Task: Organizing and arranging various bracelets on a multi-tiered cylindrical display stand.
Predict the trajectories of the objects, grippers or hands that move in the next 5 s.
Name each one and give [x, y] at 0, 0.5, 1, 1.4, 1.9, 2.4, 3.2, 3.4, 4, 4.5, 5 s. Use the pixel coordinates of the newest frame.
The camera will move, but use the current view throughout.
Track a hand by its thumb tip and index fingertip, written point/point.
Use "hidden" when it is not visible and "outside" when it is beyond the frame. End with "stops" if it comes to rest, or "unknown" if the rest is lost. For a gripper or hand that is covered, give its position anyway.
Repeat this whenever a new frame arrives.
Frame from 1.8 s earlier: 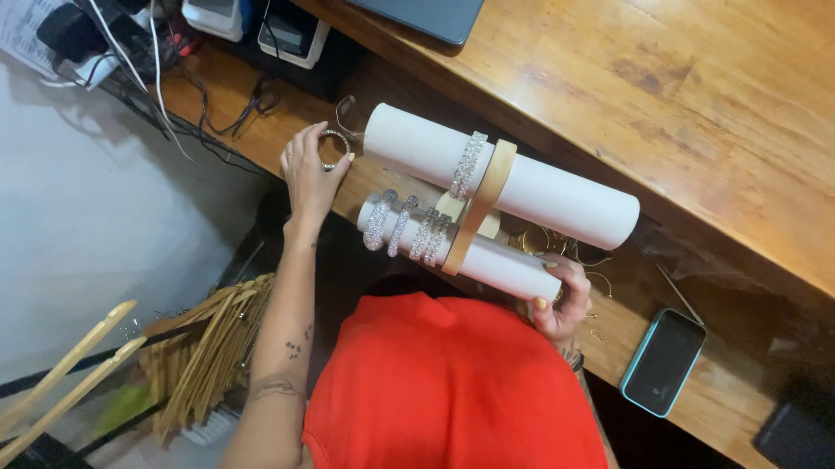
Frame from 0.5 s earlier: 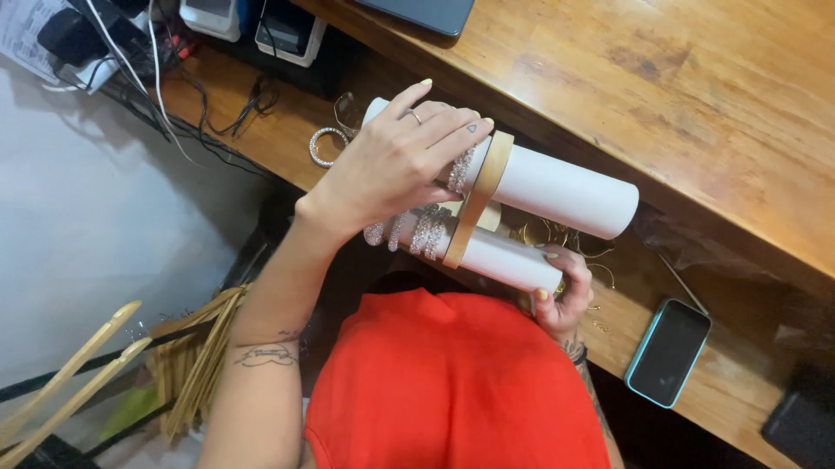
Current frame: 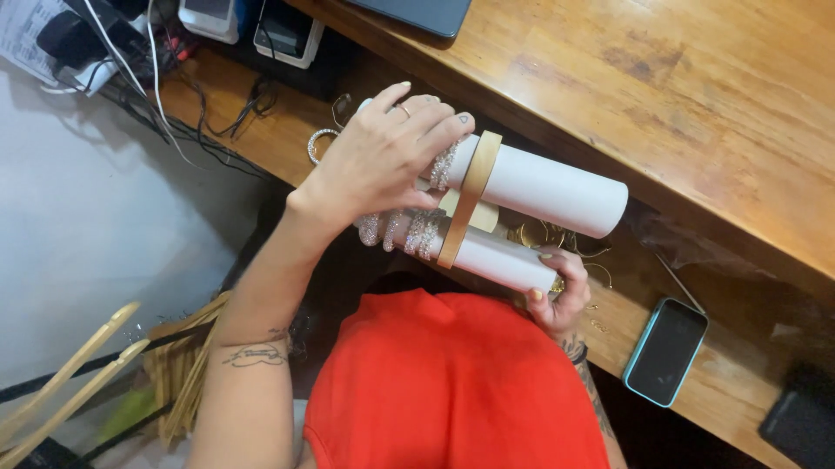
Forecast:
two-tier white bracelet display stand: [471, 198] [478, 196] [467, 203] [477, 202] [486, 198] stops
round rhinestone bracelet: [444, 163] [382, 133] [351, 136] [336, 118] [352, 189] [339, 156] [330, 143] stops
thick rhinestone cuff: [368, 225] [368, 225] [368, 225] [368, 225] [368, 225] [368, 225] [371, 218] [362, 214] [346, 200] [347, 198] [346, 184]
left hand: [435, 201]/[466, 123] [384, 166]/[397, 97] [353, 171]/[377, 110] [348, 159]/[360, 98] [369, 209]/[364, 170] [352, 164]/[344, 141] [376, 254]/[396, 193] [372, 246]/[383, 191] [372, 233]/[360, 170] [373, 226]/[340, 180] [365, 198]/[323, 162]

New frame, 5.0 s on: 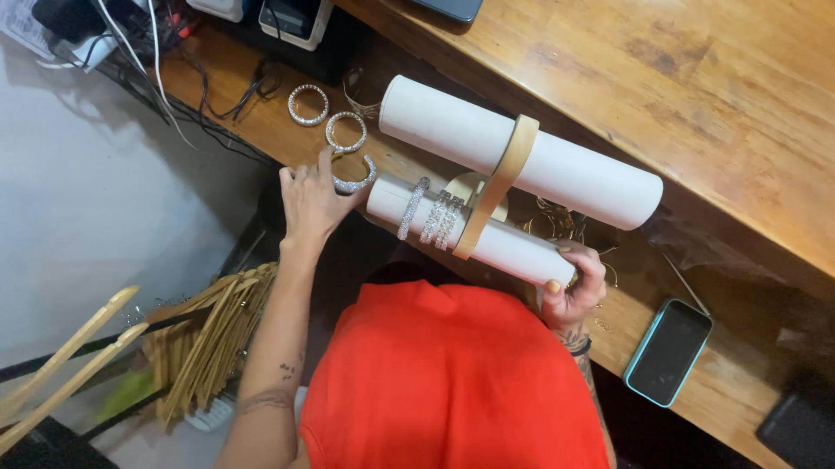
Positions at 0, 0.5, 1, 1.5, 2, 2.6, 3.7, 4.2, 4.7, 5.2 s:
slim rhinestone cuff: [411, 210] [411, 210] [406, 223] [398, 220] [401, 218] [394, 214] [388, 188] [386, 181] [383, 192] [380, 179]
left hand: [371, 188]/[329, 149] [387, 209]/[368, 149] [405, 243]/[432, 197] [399, 232]/[434, 192] [390, 173]/[426, 199] [398, 157]/[404, 190] [383, 198]/[386, 163] [388, 178]/[393, 153] [389, 207]/[377, 175] [380, 189]/[374, 179]

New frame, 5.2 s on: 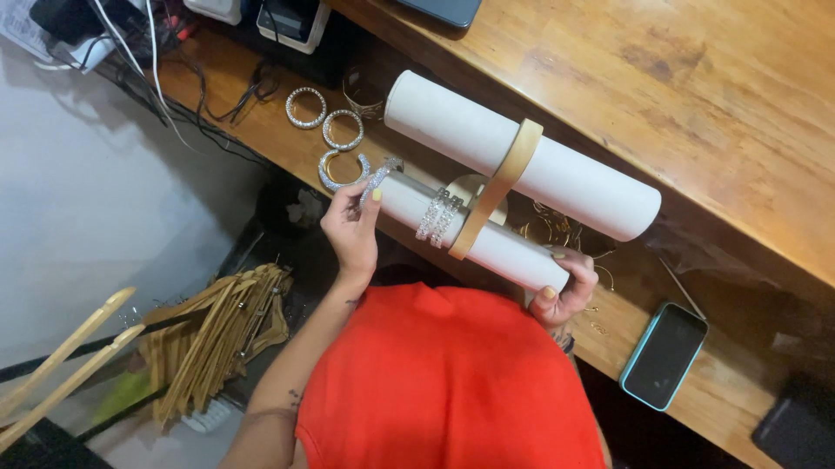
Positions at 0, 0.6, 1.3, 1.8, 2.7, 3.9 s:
two-tier white bracelet display stand: [498, 190] [498, 191] [502, 190] [498, 190] [502, 191] [520, 211]
slim rhinestone cuff: [376, 181] [375, 182] [358, 178] [302, 135] [293, 132] [293, 132]
round rhinestone bracelet: [432, 215] [432, 215] [432, 215] [432, 215] [432, 215] [364, 167]
left hand: [375, 191]/[370, 181] [368, 205]/[369, 188] [366, 169]/[371, 149] [308, 128]/[300, 103] [410, 246]/[408, 190] [374, 200]/[373, 141]
right hand: [546, 294]/[560, 263] [544, 294]/[559, 264] [554, 291]/[564, 258] [555, 285]/[563, 259] [558, 292]/[568, 261] [593, 305]/[587, 268]

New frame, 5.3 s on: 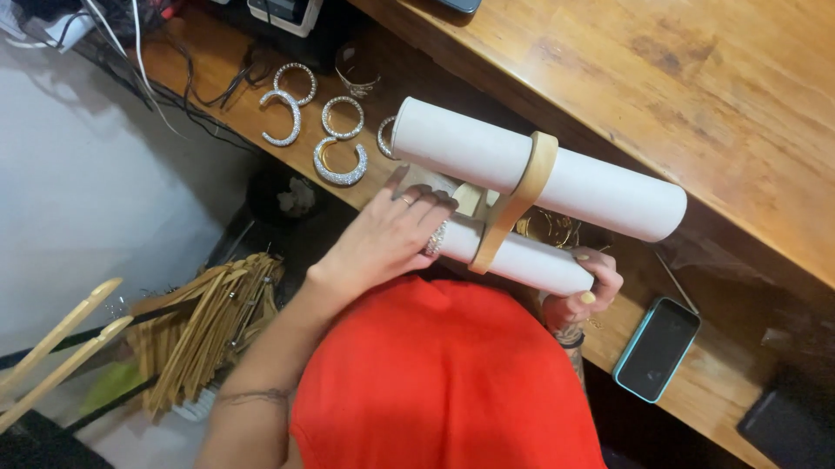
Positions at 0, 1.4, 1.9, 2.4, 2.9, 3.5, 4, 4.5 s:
two-tier white bracelet display stand: [517, 203] [519, 203] [513, 205] [505, 203] [512, 206] [507, 205] [499, 208] [500, 201]
round rhinestone bracelet: [436, 238] [396, 184] stops
wide hammered gold cuff: hidden hidden hidden hidden [641, 253] [598, 272] [609, 280] [611, 278]
left hand: [431, 258]/[446, 209] [388, 183]/[394, 171] [408, 231]/[415, 207] [396, 226]/[407, 203] [399, 222]/[412, 203] [389, 215]/[410, 208] [362, 207]/[401, 207] [356, 207]/[398, 207]
right hand: [589, 301]/[584, 264] [615, 313]/[608, 260] [598, 227]/[606, 221] [534, 253]/[553, 219] [663, 263]/[665, 263] [623, 281]/[644, 254] [628, 289]/[615, 269] [606, 293]/[623, 287]

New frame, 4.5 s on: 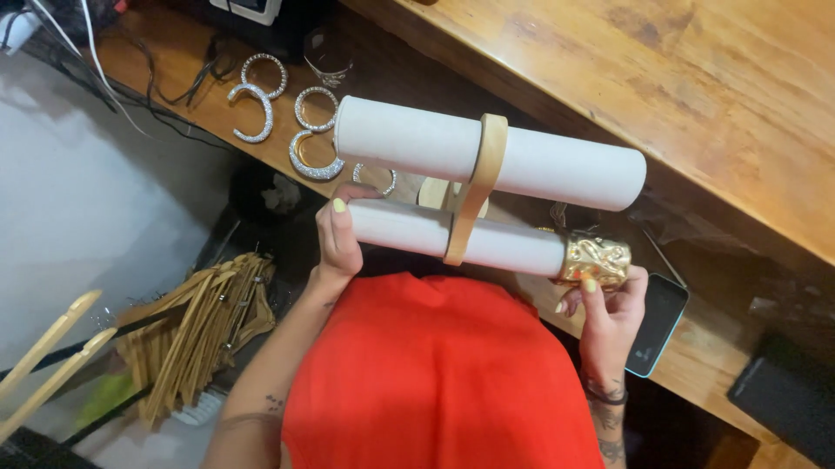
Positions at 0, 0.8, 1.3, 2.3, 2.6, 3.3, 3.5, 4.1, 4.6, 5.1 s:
two-tier white bracelet display stand: [479, 189] [489, 184] [484, 184] [484, 190] [480, 188] [485, 194] [487, 192] [495, 196] stops
thick rhinestone cuff: [316, 154] [316, 154] [316, 154] [316, 154] [316, 154] [316, 154] [316, 154] [316, 154] [314, 161] [343, 208]
wide hammered gold cuff: [595, 261] [547, 261] [541, 254] [531, 249] [504, 239] [507, 248] stops
wide hammered silver cuff: hidden hidden [298, 143] [386, 221] [415, 231] [428, 233] stops
left hand: [330, 204]/[375, 201] [333, 89]/[320, 66] [288, 144]/[278, 166] [400, 240]/[381, 190] [432, 262]/[424, 201] [398, 259]/[401, 204] [406, 245]/[403, 206] [363, 222]/[353, 180] [326, 184]/[313, 171] [328, 205]/[340, 211]
right hand: [591, 275]/[607, 269] [525, 274]/[567, 266] [517, 274]/[565, 267] [518, 270]/[550, 236] [493, 260]/[515, 220] [505, 268]/[535, 221] [507, 267]/[528, 225] [576, 208]/[581, 201] [536, 186]/[548, 180] [609, 251]/[593, 249]

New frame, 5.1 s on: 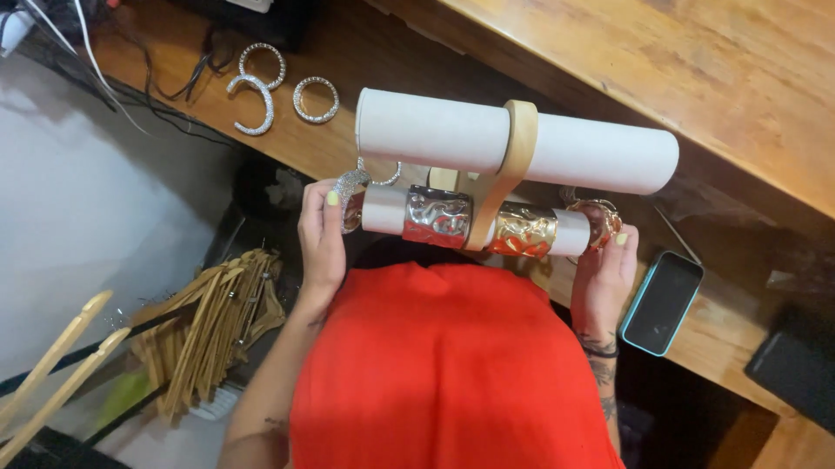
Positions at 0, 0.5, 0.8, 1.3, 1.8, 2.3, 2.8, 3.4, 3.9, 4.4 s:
two-tier white bracelet display stand: [505, 179] [505, 179] [501, 178] [502, 176] [487, 165] [505, 173] [491, 167] [493, 168] [512, 168] [501, 171]
thick rhinestone cuff: [348, 197] [360, 204] [370, 206] [384, 213] [378, 207] [383, 204] [382, 196] [383, 203] [396, 202] [389, 203]
chunky gold link bracelet: [596, 224] [591, 230] [591, 231] [587, 227] [573, 222] [566, 232] stops
left hand: [333, 194]/[346, 200] [376, 226]/[351, 193] [386, 229]/[357, 191] [367, 240]/[371, 176] [359, 214]/[380, 172] [357, 192]/[391, 167] [358, 181]/[388, 161] [354, 200]/[378, 162] [387, 208]/[395, 166] [285, 127]/[244, 93]
right hand: [622, 229]/[605, 227] [552, 245]/[600, 227] [551, 253]/[603, 226] [565, 245]/[595, 223] [584, 253]/[607, 211] [571, 241]/[576, 197] [559, 244]/[569, 190] [598, 261]/[613, 199] [600, 257]/[582, 202] [617, 204]/[632, 198]

